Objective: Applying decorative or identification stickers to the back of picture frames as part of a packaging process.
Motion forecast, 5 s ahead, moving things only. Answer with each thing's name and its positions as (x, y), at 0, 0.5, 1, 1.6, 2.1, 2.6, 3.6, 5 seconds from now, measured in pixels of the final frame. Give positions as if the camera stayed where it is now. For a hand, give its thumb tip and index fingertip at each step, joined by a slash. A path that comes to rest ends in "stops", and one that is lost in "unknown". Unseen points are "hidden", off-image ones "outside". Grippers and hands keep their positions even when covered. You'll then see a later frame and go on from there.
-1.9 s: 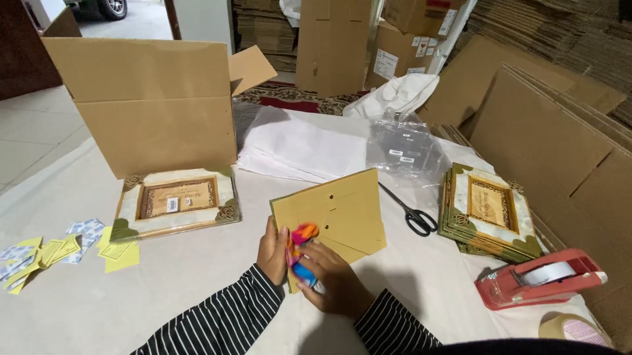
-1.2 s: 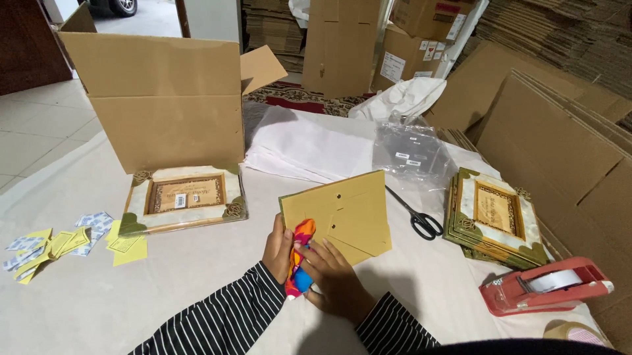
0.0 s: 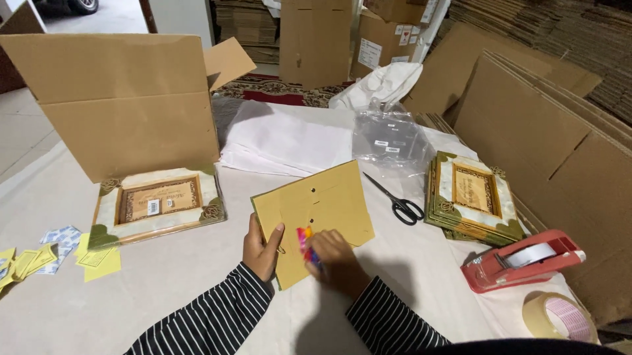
picture frame with tan backing: (314, 219) (305, 220) (303, 222) (319, 222) (319, 221) (320, 223) (334, 228) (327, 229)
multicolored cloth: (308, 248) (352, 214) (362, 212) (338, 208) (352, 202) (352, 200) (319, 248) (346, 225)
left hand: (280, 225)/(273, 210) (273, 220)/(269, 213) (271, 218)/(266, 215) (287, 230)/(282, 216) (289, 235)/(284, 216) (291, 238)/(285, 218) (302, 255)/(301, 233) (296, 249)/(291, 227)
right hand: (308, 256)/(306, 251) (352, 214)/(355, 210) (360, 206)/(363, 202) (328, 230)/(329, 212) (338, 222)/(342, 194) (342, 222)/(343, 201) (320, 245)/(317, 230) (365, 229)/(347, 205)

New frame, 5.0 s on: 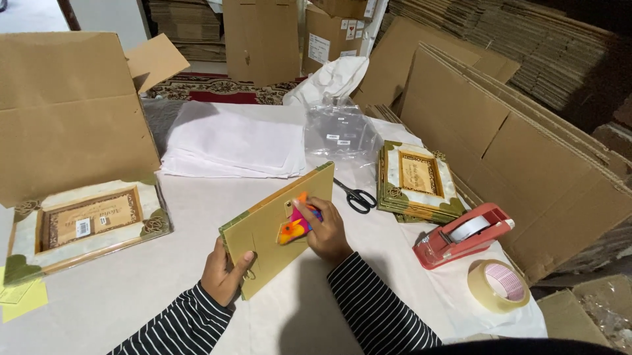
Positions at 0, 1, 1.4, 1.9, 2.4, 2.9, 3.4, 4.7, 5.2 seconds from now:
multicolored cloth: (298, 222) (345, 198) (311, 205) (312, 202) (308, 208) (274, 233) (259, 269) (329, 211) (290, 221)
left hand: (248, 254)/(242, 231) (248, 266)/(257, 247) (248, 267)/(253, 249) (246, 267)/(247, 245) (243, 262)/(246, 241) (244, 266)/(251, 243) (238, 264)/(238, 241) (255, 268)/(261, 248) (249, 262)/(243, 242)
right hand: (318, 224)/(297, 202) (352, 203)/(358, 195) (300, 231)/(300, 219) (307, 220)/(298, 207) (307, 222)/(293, 211) (278, 253)/(267, 244) (261, 285)/(262, 281) (329, 208)/(336, 192) (279, 257)/(288, 221)

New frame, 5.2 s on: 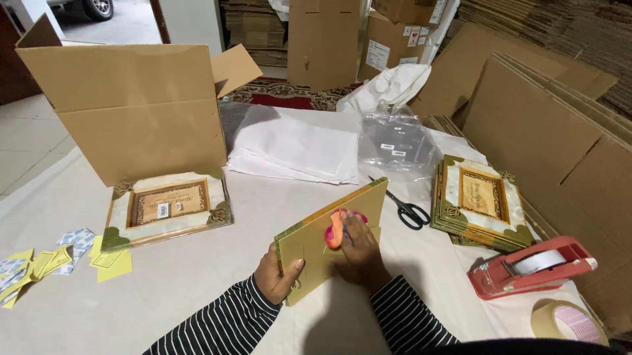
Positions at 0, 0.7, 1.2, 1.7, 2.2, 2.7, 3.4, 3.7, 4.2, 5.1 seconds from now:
multicolored cloth: (341, 228) (281, 236) (363, 181) (346, 183) (434, 163) (559, 160) (420, 198) (438, 188) (444, 183) (417, 199)
right hand: (327, 262)/(338, 227) (288, 233)/(287, 223) (372, 166)/(375, 189) (350, 173)/(364, 189) (426, 156)/(436, 150) (565, 149)/(562, 158) (414, 188)/(414, 188) (444, 173)/(429, 183) (445, 169)/(431, 168) (416, 189)/(405, 189)

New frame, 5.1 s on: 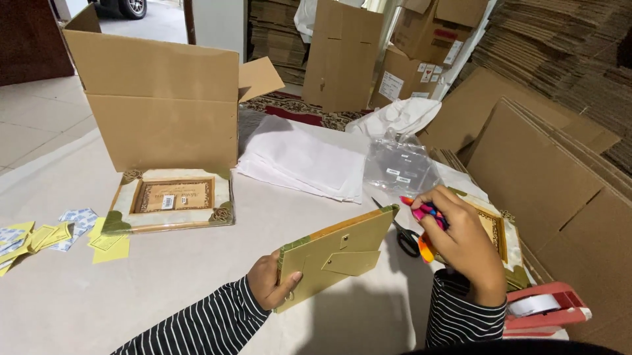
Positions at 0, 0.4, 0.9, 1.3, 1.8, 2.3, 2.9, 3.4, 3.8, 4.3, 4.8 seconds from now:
multicolored cloth: (425, 221) (408, 222) (405, 218) (404, 217) (411, 207) (412, 209) (400, 211) (383, 217) (382, 224) (403, 221) (394, 225)
left hand: (299, 274)/(298, 251) (300, 274)/(299, 254) (300, 277)/(300, 251) (300, 278)/(300, 252) (300, 278)/(298, 250) (300, 278)/(298, 250) (299, 278)/(298, 251) (300, 278)/(300, 252) (300, 276)/(299, 249) (302, 280)/(302, 254) (302, 278)/(307, 261)
right hand: (424, 211)/(414, 210) (409, 212)/(395, 210) (404, 216)/(395, 209) (403, 212)/(394, 206) (410, 200)/(405, 191) (406, 204)/(403, 195) (394, 208)/(395, 197) (371, 217)/(376, 215) (369, 231)/(367, 217) (404, 220)/(390, 213) (395, 223)/(385, 215)

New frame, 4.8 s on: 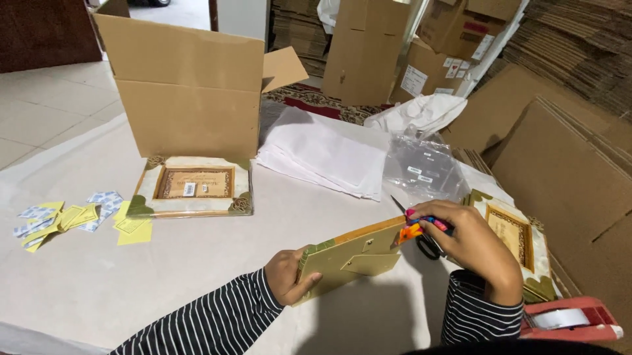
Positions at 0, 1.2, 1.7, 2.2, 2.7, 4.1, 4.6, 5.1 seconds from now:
multicolored cloth: (419, 226) (422, 225) (400, 228) (329, 246) (334, 252) (400, 219) (325, 235) (366, 227)
left hand: (320, 274)/(326, 256) (321, 275)/(326, 259) (320, 273)/(325, 255) (322, 274)/(326, 256) (321, 276)/(326, 253) (318, 268)/(319, 246) (316, 263)/(314, 244) (316, 266)/(314, 242)
right hand: (420, 225)/(409, 215) (424, 223)/(414, 218) (397, 227)/(386, 221) (344, 250)/(324, 251) (344, 254)/(322, 250) (404, 220)/(385, 210) (327, 242)/(312, 230) (363, 232)/(351, 221)

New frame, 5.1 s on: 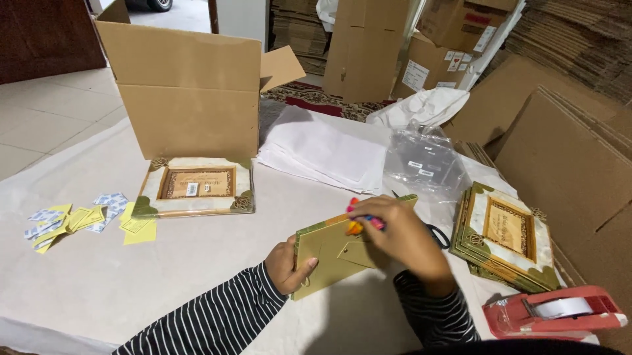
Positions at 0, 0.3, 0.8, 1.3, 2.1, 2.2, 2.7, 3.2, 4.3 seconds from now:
multicolored cloth: (361, 219) (417, 204) (414, 202) (368, 215) (337, 216) (360, 220) (410, 203) (393, 205) (349, 229)
right hand: (358, 224)/(347, 214) (411, 202)/(403, 195) (413, 204)/(404, 197) (365, 221)/(353, 210) (341, 228)/(328, 214) (360, 222)/(346, 207) (413, 204)/(398, 194) (395, 208)/(382, 196) (352, 230)/(334, 217)

